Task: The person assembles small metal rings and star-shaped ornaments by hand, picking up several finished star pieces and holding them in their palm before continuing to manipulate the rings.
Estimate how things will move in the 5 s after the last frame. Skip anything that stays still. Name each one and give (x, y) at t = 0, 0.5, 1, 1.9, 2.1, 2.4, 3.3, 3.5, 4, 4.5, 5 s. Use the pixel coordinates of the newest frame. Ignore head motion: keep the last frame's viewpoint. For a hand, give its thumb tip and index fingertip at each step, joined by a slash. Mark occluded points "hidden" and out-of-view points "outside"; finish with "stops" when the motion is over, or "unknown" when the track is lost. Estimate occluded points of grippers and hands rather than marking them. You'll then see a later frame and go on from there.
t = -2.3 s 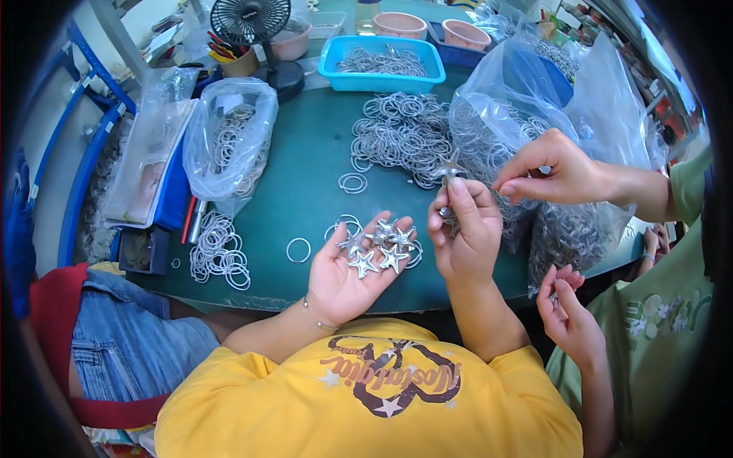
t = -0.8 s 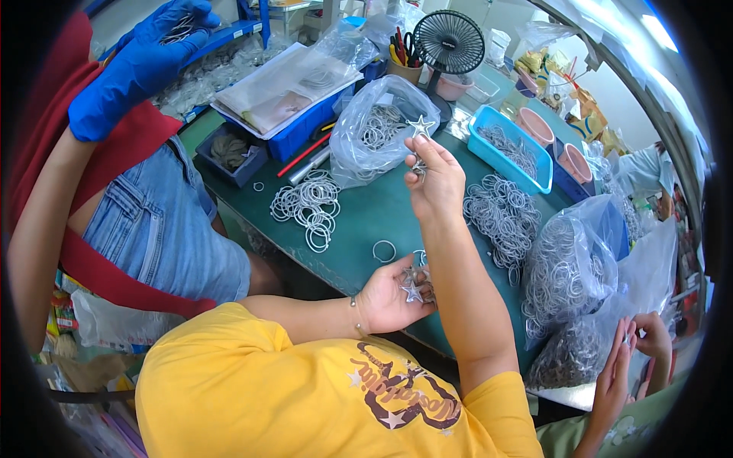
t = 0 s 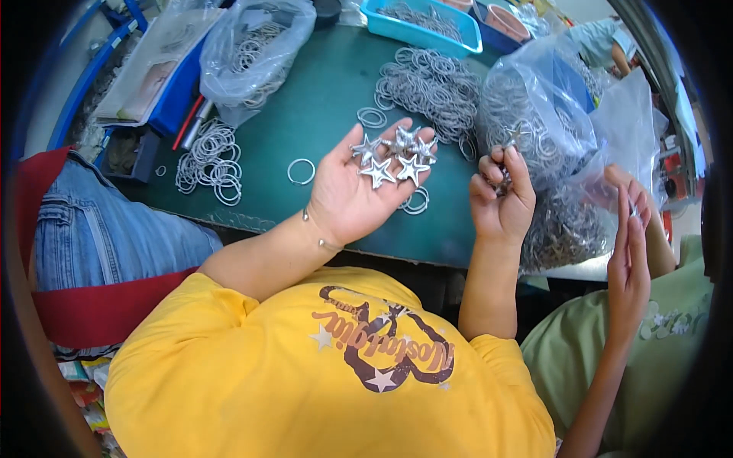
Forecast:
handful of silver star ornaments: (394, 157) (484, 187) (517, 198) (490, 173) (492, 176) (491, 176) (494, 175) (493, 174) (489, 173) (500, 177) (510, 180)
single silver star ornament: (512, 136) (553, 178) (550, 185) (547, 187) (543, 185) (537, 185) (553, 204) hidden hidden hidden hidden
small bunch of silver stars: (503, 181) (533, 217) (532, 220) (529, 226) (525, 224) (520, 224) (543, 227) (528, 219) (539, 214) (518, 224) (542, 230)
single silver star ornament: hidden hidden hidden hidden hidden hidden hidden hidden (474, 184) (497, 190) (518, 197)
left hand: (361, 126)/(411, 121) (482, 138)/(520, 160) (519, 153)/(552, 180) (476, 134)/(513, 146) (479, 135)/(518, 148) (477, 135)/(515, 148) (482, 133)/(518, 148) (479, 130)/(517, 145) (473, 135)/(511, 148) unknown
right hand: (513, 151)/(509, 150) (548, 190)/(546, 189) (545, 195)/(543, 192) (546, 201)/(543, 198) (542, 199)/(538, 199) (536, 202)/(535, 202) (565, 213)/(565, 196) (543, 194)/(540, 180) (525, 190)/(534, 181) (496, 205)/(510, 197) (524, 208)/(522, 207)

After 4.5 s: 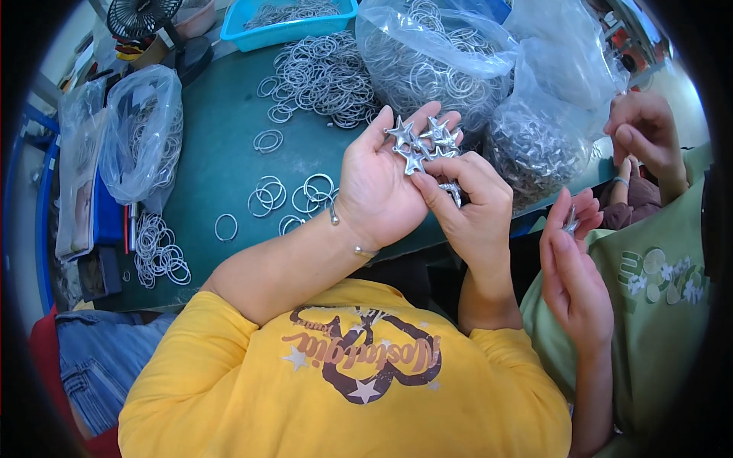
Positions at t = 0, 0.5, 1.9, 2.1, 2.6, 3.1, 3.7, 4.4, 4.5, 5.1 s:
handful of silver star ornaments: (413, 147) (428, 145) (437, 150) (435, 150) (434, 143) (424, 143) (442, 132) hidden hidden hidden
small bunch of silver stars: (451, 192) (484, 188) (523, 186) (516, 186) (514, 180) (479, 180) (517, 176) hidden hidden hidden
single silver star ornament: (413, 164) (442, 161) (489, 137) (480, 138) (457, 160) hidden hidden hidden hidden hidden
single silver star ornament: hidden hidden hidden hidden hidden (449, 162) (514, 130) (567, 91) (551, 103) hidden
right hand: (418, 182)/(430, 167) (451, 172)/(451, 171) (530, 214)/(535, 180) (542, 255)/(525, 209) (546, 250)/(521, 209) (532, 182)/(513, 145) (537, 150)/(537, 117) (637, 119)/(617, 85) (634, 120)/(609, 85) (568, 106)/(577, 95)

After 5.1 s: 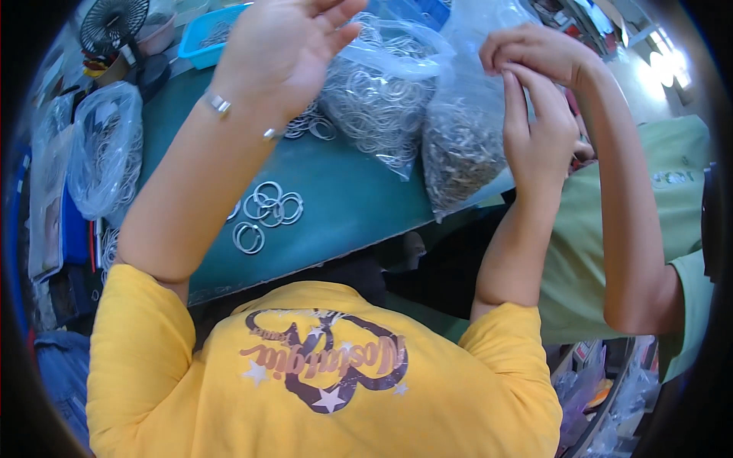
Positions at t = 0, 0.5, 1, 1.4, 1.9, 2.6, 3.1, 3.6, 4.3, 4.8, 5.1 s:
small cluster of metal rings: (223, 152) (223, 152) (223, 152) (235, 152) (250, 187) (268, 187) hidden hidden hidden hidden hidden
large pile of metal rings: (307, 119) (307, 119) (307, 119) (307, 119) (307, 119) (307, 119) (307, 119) (262, 83) (250, 94) (240, 108) (240, 108)
linked metal rings: hidden hidden hidden hidden hidden hidden hidden hidden (295, 149) (283, 164) (257, 180)
left hand: outside (217, 228)/(204, 203) (258, 260)/(249, 244) (227, 232)/(213, 208) (239, 200)/(239, 191) (251, 201)/(250, 194) (246, 188)/(244, 179) (292, 126)/(297, 91) (230, 134)/(238, 119) (277, 162)/(272, 157) (250, 173)/(251, 168)
right hand: (508, 82)/(515, 70) (297, 216)/(294, 205) (277, 169)/(275, 165) (241, 153)/(241, 148) (264, 186)/(259, 178) (288, 168)/(279, 169) (400, 43)/(405, 28) (300, 128)/(281, 93) (308, 157)/(298, 136) (295, 164)/(290, 164) (292, 154)/(299, 136)

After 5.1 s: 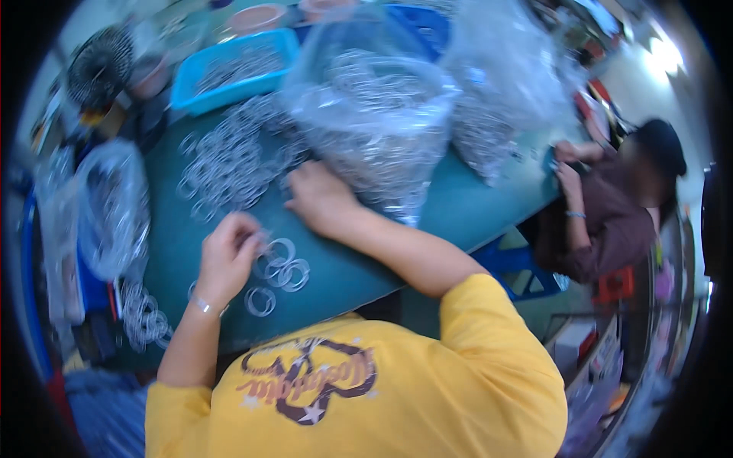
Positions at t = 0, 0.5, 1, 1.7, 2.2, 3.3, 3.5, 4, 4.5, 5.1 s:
linked metal rings: (262, 240) (244, 240) (243, 241) (236, 236) (232, 237) hidden hidden hidden hidden hidden
linked metal rings: (286, 183) (263, 226) (260, 231) (266, 229) (267, 226) hidden hidden hidden hidden hidden
group of round silver charms: hidden (562, 166) (562, 166) (562, 166) (562, 166) (562, 166) (525, 184) (451, 210) (442, 215) (442, 215)
round silver charm: hidden hidden hidden hidden hidden hidden hidden hidden (455, 236) (403, 268)
left hand: (255, 234)/(255, 230) (250, 232)/(242, 221) (250, 233)/(249, 226) (241, 226)/(239, 225) (240, 226)/(237, 221) (252, 207)/(255, 193) (266, 221)/(269, 208) (277, 238)/(280, 229) (272, 253)/(275, 246) (329, 273)/(333, 255)
right hand: (294, 205)/(299, 187) (268, 228)/(265, 220) (270, 232)/(268, 220) (270, 224)/(273, 218) (271, 226)/(272, 214) (524, 202)/(533, 196) (504, 190)/(512, 181) (457, 221)/(449, 205) (468, 239)/(469, 231) (413, 267)/(414, 261)

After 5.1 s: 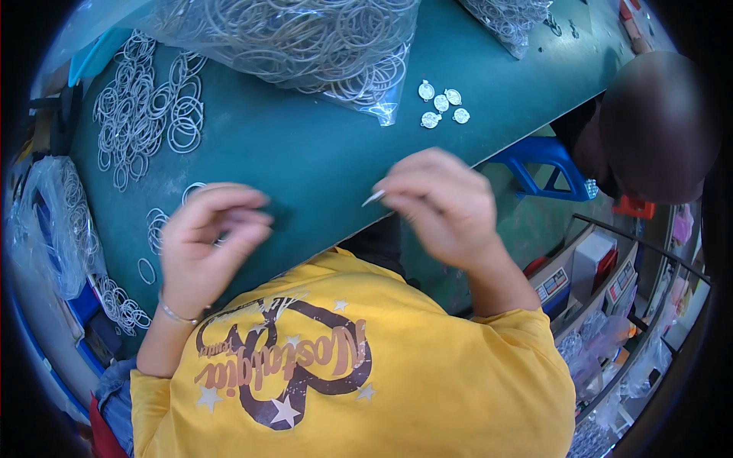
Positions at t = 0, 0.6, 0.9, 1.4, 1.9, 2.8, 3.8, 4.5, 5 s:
group of round silver charms: (442, 104) (442, 104) (442, 104) (442, 104) (442, 104) (442, 104) (445, 104) (414, 88) (412, 97)
round silver charm: (373, 198) (303, 191) (304, 201) (301, 200) (299, 204) (292, 221) (286, 223) (280, 218) (279, 217)
round silver charm: hidden (442, 123) (367, 174) (333, 189) (330, 192) (304, 225) (300, 229) (296, 225) (295, 225)
left hand: (256, 223)/(256, 196) (284, 183)/(311, 175) (284, 191)/(313, 180) (290, 205)/(307, 179) (290, 207)/(307, 180) (301, 228)/(310, 211) (297, 226)/(308, 211) (290, 219)/(301, 206) (288, 218)/(299, 205)
right hand: (390, 194)/(388, 188) (451, 126)/(449, 109) (376, 169)/(365, 158) (344, 187)/(329, 169) (340, 190)/(325, 172) (470, 120)/(480, 105) (446, 115)/(448, 95) (409, 99)/(416, 79) (403, 103)/(412, 92)

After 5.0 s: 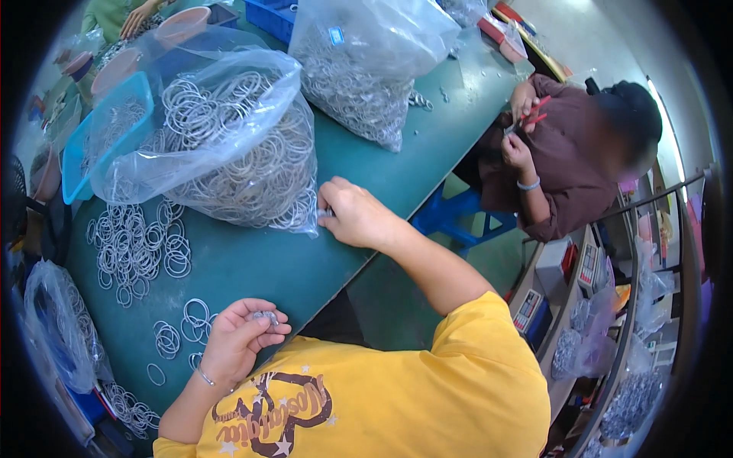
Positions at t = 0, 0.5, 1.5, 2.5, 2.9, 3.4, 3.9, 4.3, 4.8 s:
group of round silver charms: (325, 213) (221, 308) (92, 264) (68, 314) (66, 331) (58, 344) (59, 343) hidden hidden
left hand: (265, 315)/(270, 305) (224, 278)/(246, 271) (77, 270)/(82, 236) (67, 357)/(61, 289) (67, 374)/(53, 306) (65, 390)/(41, 325) (63, 389)/(42, 322) unknown
right hand: (324, 218)/(327, 208) (239, 311)/(217, 295) (248, 269)/(249, 267) (87, 333)/(74, 333) (102, 367)/(91, 376) (114, 388)/(103, 396) (81, 339)/(73, 342) (76, 336)/(66, 327) (155, 298)/(148, 294)

